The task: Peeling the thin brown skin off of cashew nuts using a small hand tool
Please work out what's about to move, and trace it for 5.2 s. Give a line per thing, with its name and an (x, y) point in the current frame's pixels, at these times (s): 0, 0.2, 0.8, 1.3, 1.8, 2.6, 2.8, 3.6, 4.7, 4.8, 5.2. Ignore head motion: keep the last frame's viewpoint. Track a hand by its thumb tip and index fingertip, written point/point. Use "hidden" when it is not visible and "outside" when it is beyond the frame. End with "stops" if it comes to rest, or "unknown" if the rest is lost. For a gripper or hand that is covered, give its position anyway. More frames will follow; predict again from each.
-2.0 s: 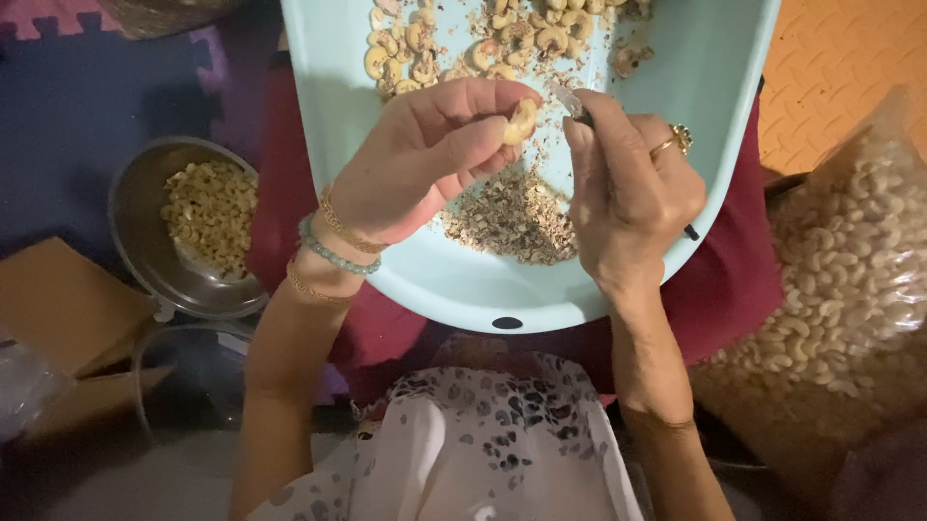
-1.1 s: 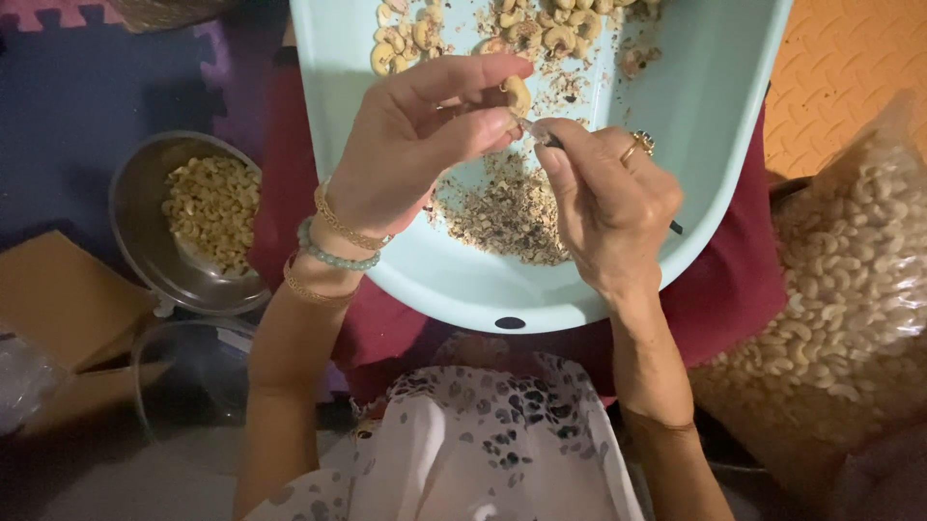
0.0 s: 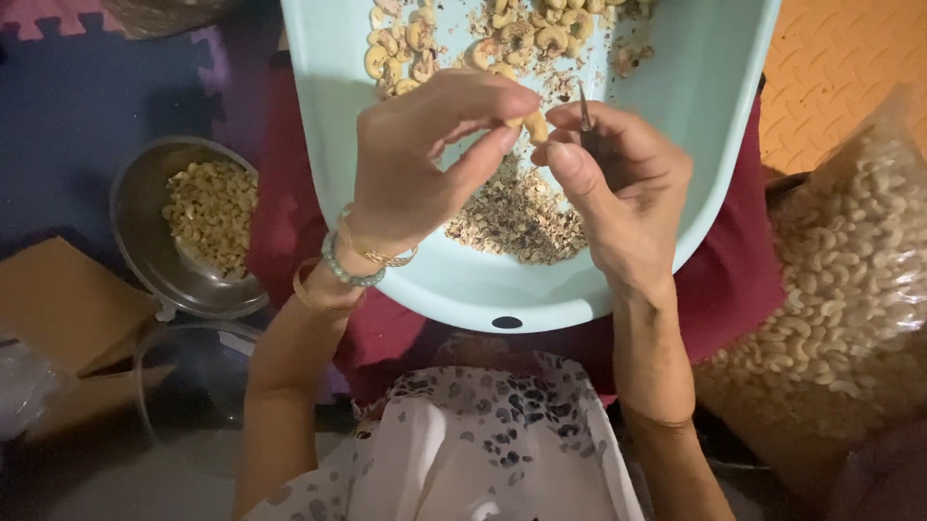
small black-handled peeling knife: (588, 133) (595, 137) (663, 124) (658, 109) (681, 114) (663, 120) (656, 120) (635, 127) (650, 131) stops
pale cashew nut: (533, 124) (537, 132) (169, 115) hidden hidden hidden hidden hidden hidden hidden hidden
left hand: (512, 138)/(521, 104) (523, 148)/(528, 113) (201, 131)/(158, 104) (190, 191)/(156, 168) unknown
right hand: (552, 158)/(560, 113) (549, 163)/(566, 126) (641, 120)/(614, 99) (648, 105)/(615, 85) (667, 115)/(635, 94) (639, 125)/(612, 102) (633, 125)/(606, 102) (580, 122)/(596, 74) (607, 125)/(596, 94) (609, 122)/(597, 94) (610, 114)/(594, 90)

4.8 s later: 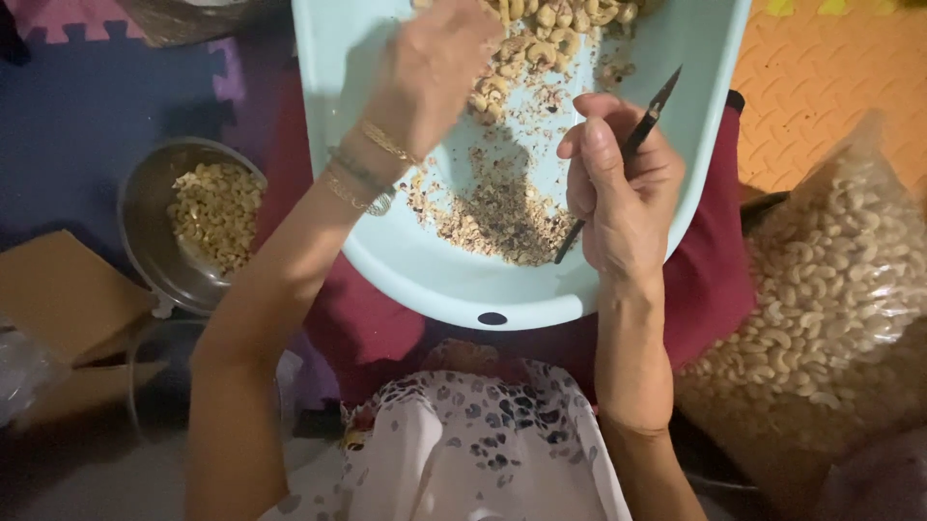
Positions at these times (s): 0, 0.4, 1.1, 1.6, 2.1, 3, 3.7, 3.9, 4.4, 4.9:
small black-handled peeling knife: (637, 136) (635, 135) (633, 150) (628, 155) (531, 150) (536, 148) (534, 160) (535, 162) (533, 171) (528, 177)
cashew nut with brown skin patches: hidden hidden (555, 118) (551, 127) (506, 124) (508, 126) (504, 134) (503, 136) (505, 146) (489, 155)
left hand: (458, 37)/outside (485, 71)/(489, 70) (548, 128)/(556, 101) (539, 156)/(555, 99) (491, 155)/(512, 100) (498, 153)/(518, 101) (483, 155)/(513, 107) (492, 173)/(520, 112) (498, 184)/(517, 126) (493, 191)/(500, 135)
right hand: (596, 130)/(586, 104) (598, 122)/(584, 100) (568, 139)/(575, 121) (570, 149)/(570, 126) (530, 161)/(526, 131) (535, 156)/(529, 139) (538, 167)/(526, 148) (534, 171)/(521, 156) (532, 182)/(517, 171) (525, 188)/(510, 181)

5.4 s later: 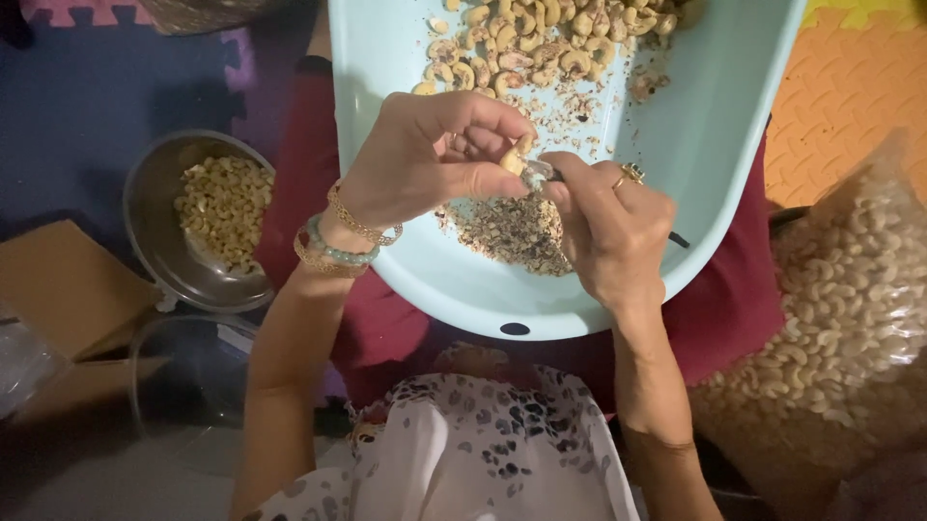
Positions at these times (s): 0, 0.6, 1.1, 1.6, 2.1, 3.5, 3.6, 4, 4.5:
small black-handled peeling knife: (549, 172) (540, 182) (542, 178) (553, 171) (578, 171) (562, 162) (561, 161) (548, 176) (564, 167)
left hand: (516, 195)/(524, 137) (520, 192)/(529, 140) (521, 192)/(529, 136) (524, 192)/(531, 141) (520, 190)/(533, 128) (520, 184)/(531, 126) (523, 186)/(532, 128) (526, 182)/(531, 124) (536, 191)/(542, 133)
right hand: (547, 177)/(548, 157) (544, 191)/(534, 180) (544, 181)/(540, 170) (558, 165)/(561, 149) (572, 173)/(571, 157) (558, 166)/(558, 149) (559, 168)/(555, 153) (558, 182)/(547, 170) (559, 175)/(557, 158)

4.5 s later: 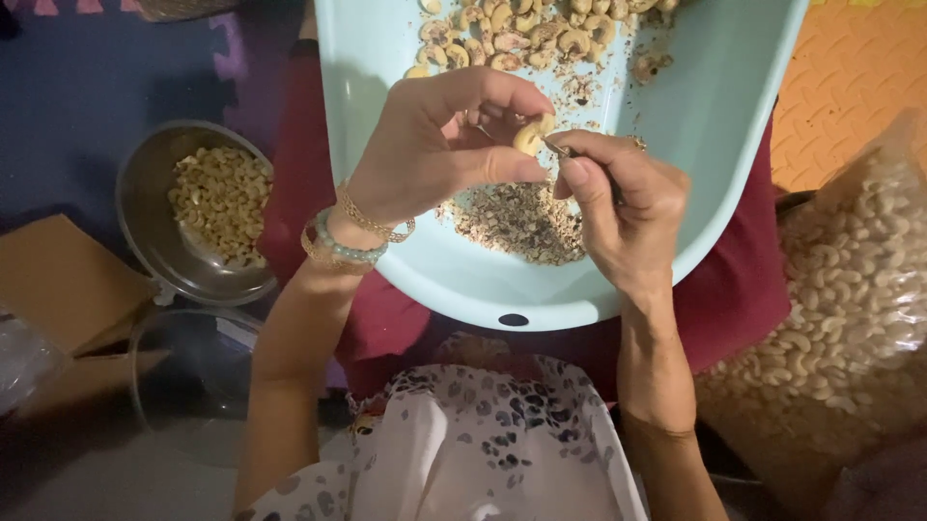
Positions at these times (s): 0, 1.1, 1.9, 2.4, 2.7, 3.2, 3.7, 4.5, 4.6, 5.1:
left hand: (535, 178)/(542, 116) (545, 173)/(551, 113) (541, 179)/(541, 117) (526, 191)/(529, 118) (525, 192)/(535, 116) (522, 193)/(532, 124) (525, 183)/(528, 109) (523, 166)/(530, 105) (522, 166)/(528, 107) (525, 155)/(532, 100)
right hand: (559, 161)/(558, 143) (562, 163)/(563, 142) (553, 173)/(556, 150) (555, 167)/(564, 147) (560, 158)/(568, 140) (575, 153)/(580, 138) (555, 173)/(565, 149) (563, 161)/(575, 136) stops

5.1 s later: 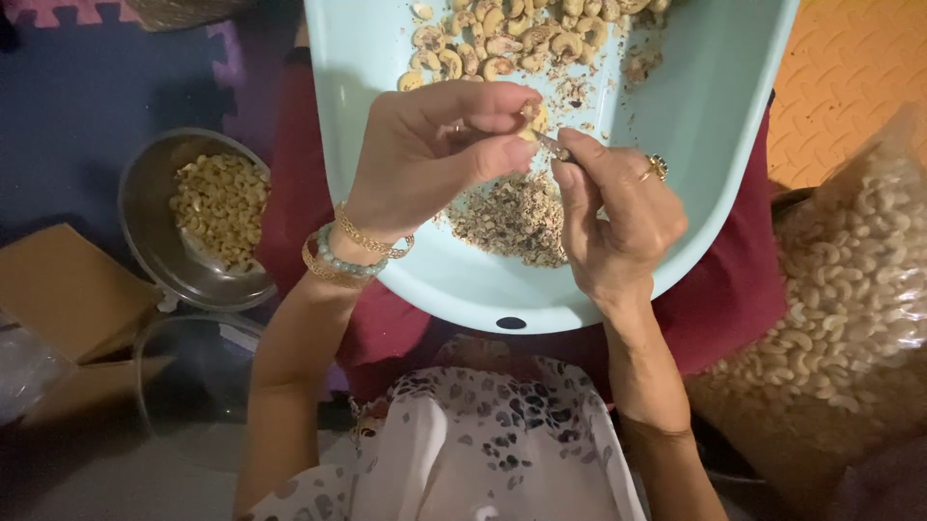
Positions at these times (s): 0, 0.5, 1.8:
small black-handled peeling knife: (558, 151) (575, 140) (553, 145)

